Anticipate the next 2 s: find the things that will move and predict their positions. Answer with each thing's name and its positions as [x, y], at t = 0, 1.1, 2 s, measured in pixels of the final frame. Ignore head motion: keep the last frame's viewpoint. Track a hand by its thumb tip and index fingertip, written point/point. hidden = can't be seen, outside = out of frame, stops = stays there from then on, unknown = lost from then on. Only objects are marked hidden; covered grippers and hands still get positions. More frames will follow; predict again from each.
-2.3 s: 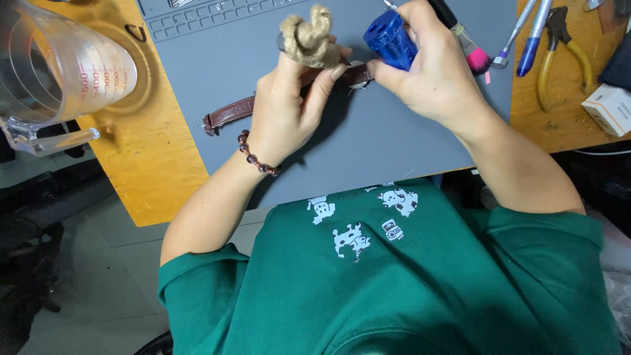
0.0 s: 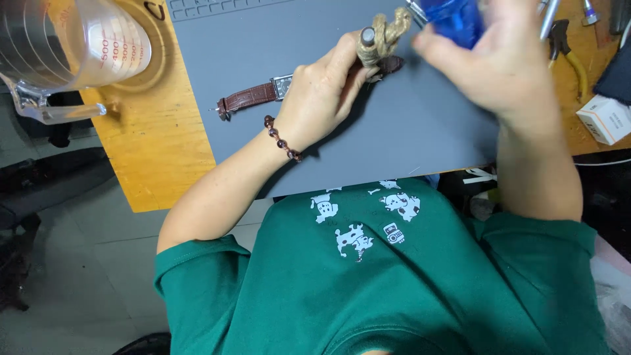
blue plastic block tool: [454, 20] [420, 37] hidden
metal punch wrapped in knotted rope: [378, 44] [363, 39] [385, 48]
right hand: [402, 46]/[410, 12] [392, 60]/[408, 7] unknown

